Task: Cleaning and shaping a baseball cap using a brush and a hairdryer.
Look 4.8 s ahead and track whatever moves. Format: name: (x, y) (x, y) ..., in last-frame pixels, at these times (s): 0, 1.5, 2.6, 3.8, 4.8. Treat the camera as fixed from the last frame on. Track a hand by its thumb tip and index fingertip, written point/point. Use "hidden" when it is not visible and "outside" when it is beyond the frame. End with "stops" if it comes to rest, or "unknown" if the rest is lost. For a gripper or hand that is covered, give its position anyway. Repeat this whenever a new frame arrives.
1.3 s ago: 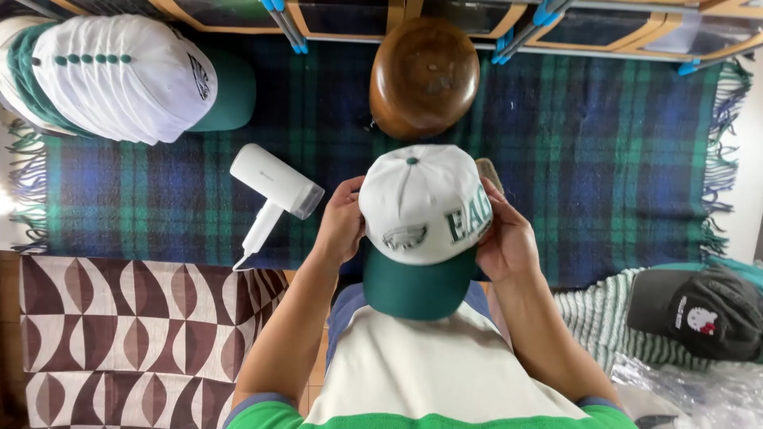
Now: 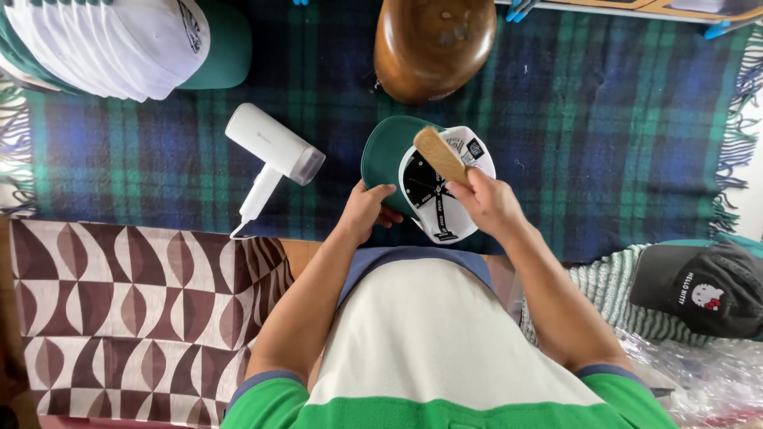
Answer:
white and green baseball cap: (429, 176) (438, 192) (437, 192) (448, 180) (441, 178)
wooden cleaning brush: (442, 158) (402, 170) (426, 154) (394, 185) (440, 143)
left hand: (393, 187)/(388, 182) (398, 214)/(393, 200) (398, 215)/(392, 200) (408, 213)/(399, 199) (405, 210)/(397, 197)
right hand: (450, 185)/(467, 186) (413, 196)/(437, 194) (429, 185)/(453, 190) (407, 204)/(431, 202) (443, 175)/(466, 182)

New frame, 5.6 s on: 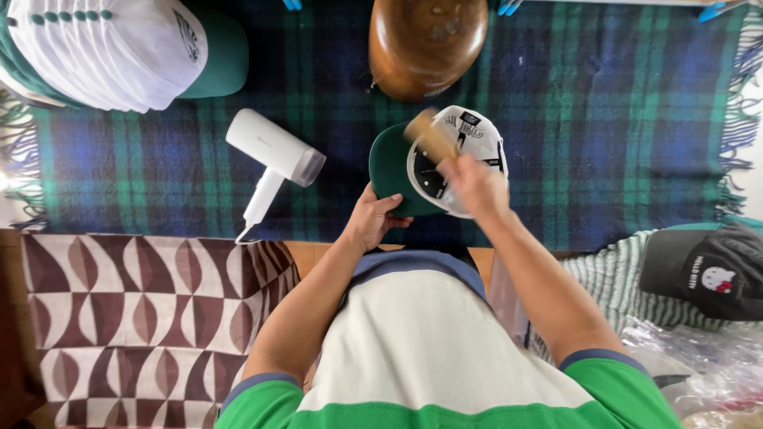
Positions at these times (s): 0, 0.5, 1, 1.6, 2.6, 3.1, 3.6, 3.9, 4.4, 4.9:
white and green baseball cap: (438, 164) (447, 162) (448, 155) (447, 155) (448, 165) (449, 160) (447, 161) (446, 151) (442, 158) (451, 148)
wooden cleaning brush: (432, 138) (398, 173) (404, 176) (405, 185) (442, 135) (422, 158) (423, 181) (416, 170) (440, 187) (429, 212)
left hand: (400, 196)/(393, 182) (407, 197)/(399, 182) (410, 198)/(400, 183) (409, 197)/(400, 184) (411, 198)/(404, 182) (391, 154)/(395, 146) (392, 153)/(395, 144) (389, 145)/(392, 137) (380, 145)/(383, 140) (391, 137)/(393, 134)
right hand: (442, 166)/(461, 178) (412, 192)/(438, 193) (421, 192)/(450, 187) (419, 200)/(448, 195) (450, 162)/(472, 168) (441, 175)/(469, 174) (451, 193)/(470, 187) (436, 182)/(448, 187) (462, 202)/(479, 200) (451, 219)/(477, 207)

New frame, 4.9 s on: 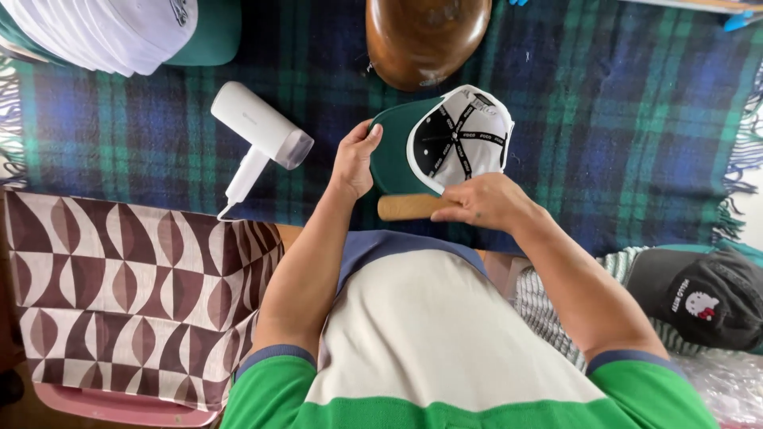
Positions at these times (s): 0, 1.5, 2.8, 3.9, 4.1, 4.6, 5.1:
wooden cleaning brush: (411, 207) (430, 195) (430, 166) (476, 148) (414, 159) (458, 146) (419, 153)
left hand: (380, 125)/(383, 122) (369, 130)/(371, 127) (387, 181)/(384, 181) (387, 177)/(384, 185) (397, 179)/(393, 186) (390, 184)/(385, 192) (393, 183)/(389, 191)
right hand: (432, 216)/(462, 207) (450, 203)/(469, 204) (439, 191)/(441, 188) (483, 177)/(490, 171) (427, 184)/(425, 169) (472, 178)/(473, 163) (434, 182)/(436, 168)

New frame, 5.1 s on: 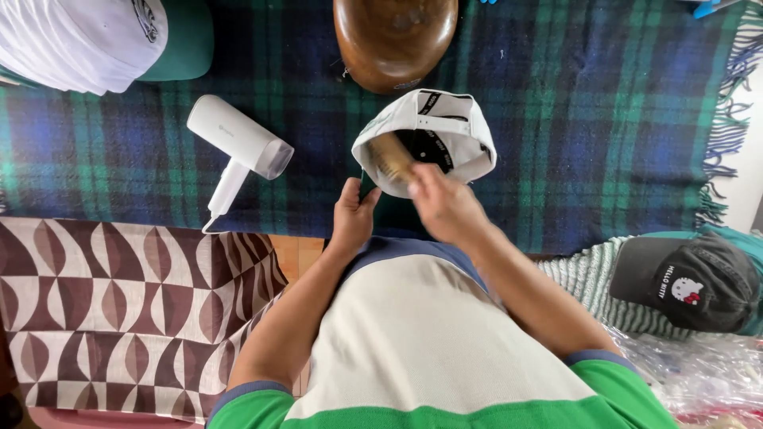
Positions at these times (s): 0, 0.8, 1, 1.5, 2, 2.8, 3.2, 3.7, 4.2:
white and green baseball cap: (423, 149) (417, 148) (414, 151) (424, 153) (407, 163) (406, 160) (416, 153) (420, 146) (424, 155)
wooden cleaning brush: (395, 158) (376, 176) (417, 154) (396, 169) (410, 161) (448, 168) (428, 157) (376, 161) (431, 155)
left hand: (373, 189)/(369, 197) (373, 188)/(370, 193) (368, 191)/(363, 200) (370, 172)/(365, 179) (366, 171)/(361, 179) (360, 173)/(359, 179) (362, 173)/(361, 178) (370, 182)/(369, 182) (368, 183)/(366, 188)
right hand: (411, 187)/(412, 172) (397, 208)/(396, 196) (428, 197)/(434, 184) (415, 201)/(413, 185) (426, 187)/(425, 173) (461, 187)/(461, 178) (444, 191)/(446, 182) (395, 193)/(392, 178) (446, 180)/(444, 171)

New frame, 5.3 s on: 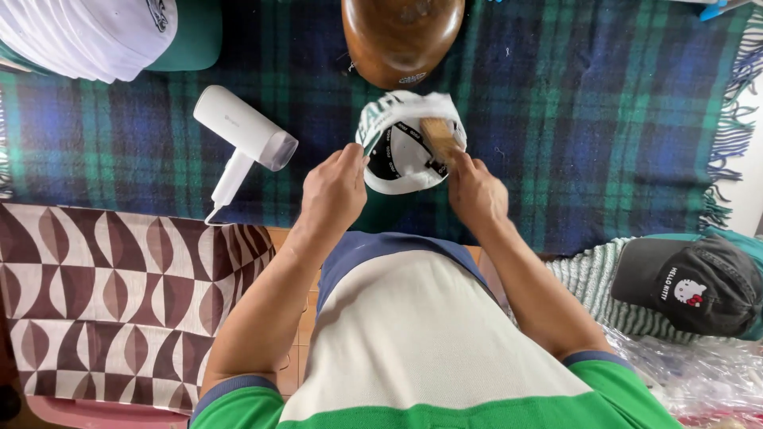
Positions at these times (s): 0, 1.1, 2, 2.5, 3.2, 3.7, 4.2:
white and green baseball cap: (408, 151) (399, 176) (395, 129) (391, 122) (379, 114) (391, 118) (396, 115)
wooden cleaning brush: (441, 139) (388, 78) (405, 134) (389, 170) (419, 164) (438, 124) (389, 169)
left hand: (362, 160)/(361, 165) (393, 132)/(386, 118) (337, 132)/(340, 128) (330, 129)/(333, 123) (319, 121)/(324, 118) (337, 127)/(345, 139) (345, 114)/(350, 120)
right hand: (452, 173)/(454, 155) (410, 129)/(416, 108) (429, 178)/(427, 153) (411, 198)/(405, 189) (434, 191)/(434, 177) (443, 166)/(445, 146) (406, 194)/(405, 184)

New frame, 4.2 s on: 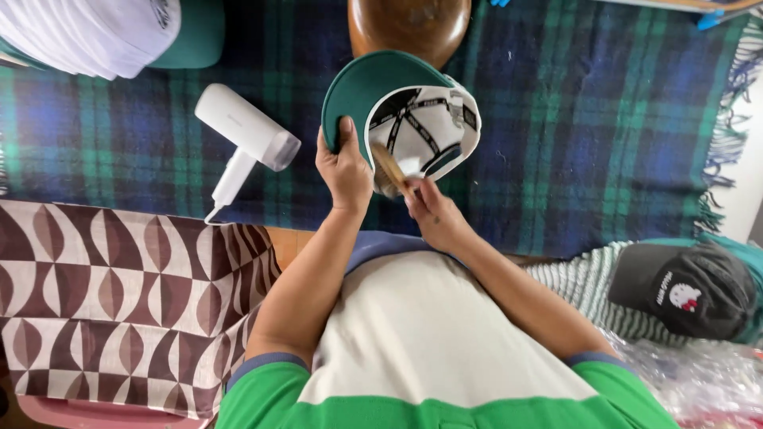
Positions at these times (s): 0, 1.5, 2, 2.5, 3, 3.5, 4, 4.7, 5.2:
white and green baseball cap: (401, 119) (387, 123) (397, 126) (394, 118) (407, 125) (408, 125) (409, 125) (410, 127) (418, 121)
wooden cleaning brush: (391, 172) (389, 182) (399, 139) (406, 174) (420, 134) (388, 192) (415, 193) (415, 154) (422, 158)
left hand: (350, 117)/(355, 123) (329, 114)/(342, 129) (342, 128)/(345, 129) (369, 65)/(361, 37) (399, 64)/(398, 39) (396, 65)/(401, 57) (403, 65)/(410, 55) (396, 78)/(410, 69) (405, 75)/(405, 46)
right hand: (408, 197)/(406, 188) (408, 207)/(405, 194) (421, 180)/(418, 159) (440, 195)/(429, 179) (440, 162)/(437, 138) (418, 204)/(423, 203) (443, 212)/(439, 210) (454, 184)/(435, 163) (452, 188)/(435, 162)

